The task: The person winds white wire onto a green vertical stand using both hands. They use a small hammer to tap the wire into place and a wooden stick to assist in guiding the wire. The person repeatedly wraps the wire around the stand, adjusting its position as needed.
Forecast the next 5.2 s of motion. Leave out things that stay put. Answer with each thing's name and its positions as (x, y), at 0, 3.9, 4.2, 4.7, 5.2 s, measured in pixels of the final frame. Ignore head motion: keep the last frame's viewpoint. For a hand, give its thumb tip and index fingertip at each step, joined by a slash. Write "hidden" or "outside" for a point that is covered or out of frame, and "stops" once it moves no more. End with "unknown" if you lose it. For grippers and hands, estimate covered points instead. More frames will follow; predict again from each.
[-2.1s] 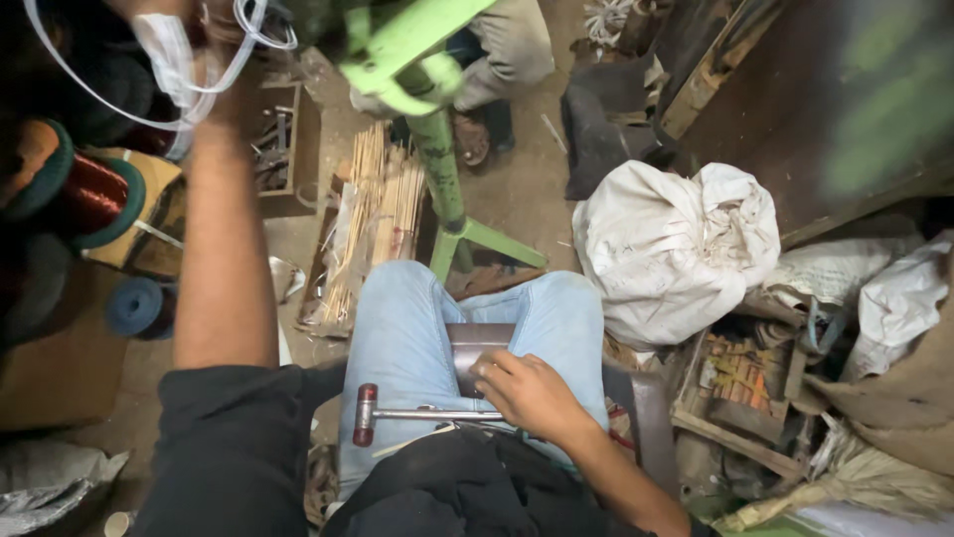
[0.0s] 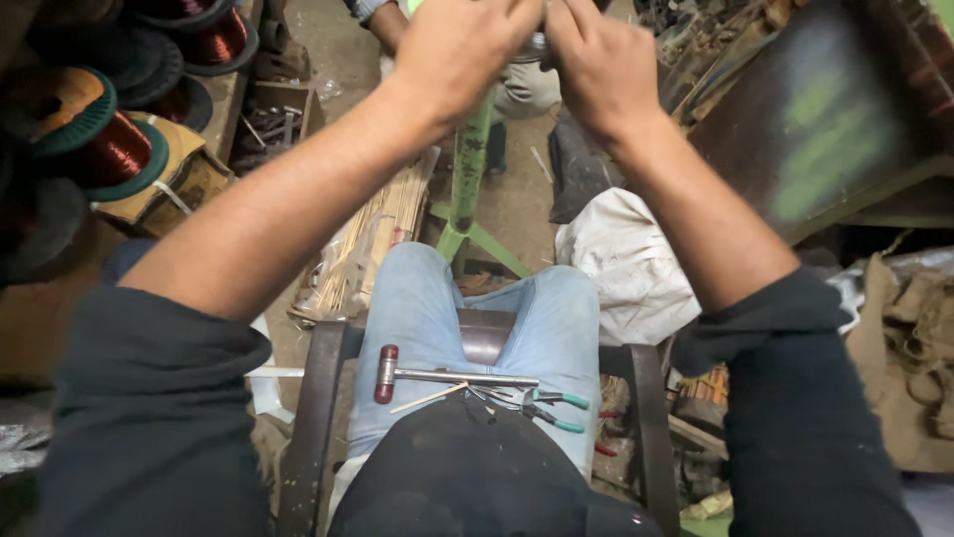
long thick wooden stick: hidden hidden (356, 285) (379, 308) (213, 278)
right hand: (558, 46)/(555, 18) (537, 296)/(539, 286) (531, 293)/(534, 280) (624, 308)/(630, 303) (559, 292)/(561, 283)

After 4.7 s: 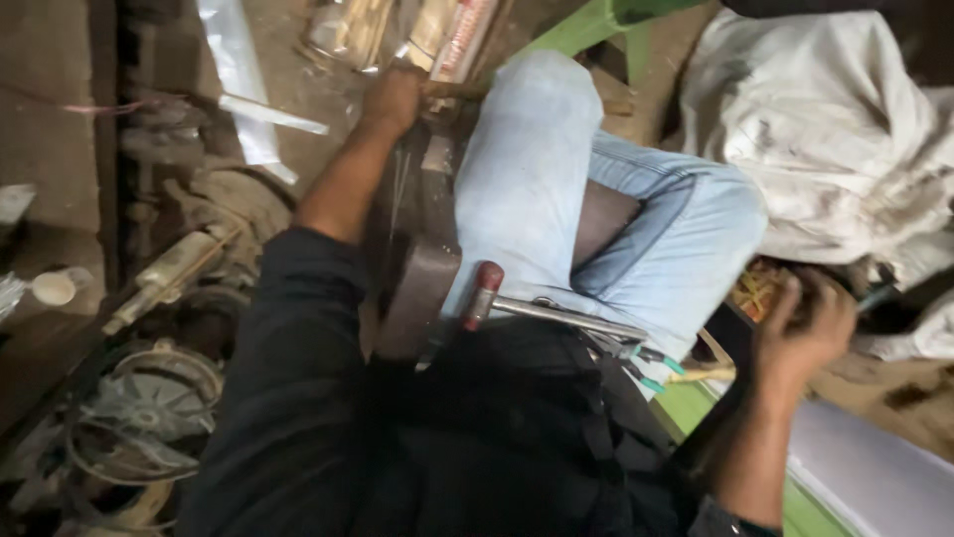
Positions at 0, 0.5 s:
long thick wooden stick: (440, 92) (234, 205)
left hand: (434, 86)/(430, 69) outside
right hand: (791, 288)/(801, 283) (754, 279)/(770, 275)

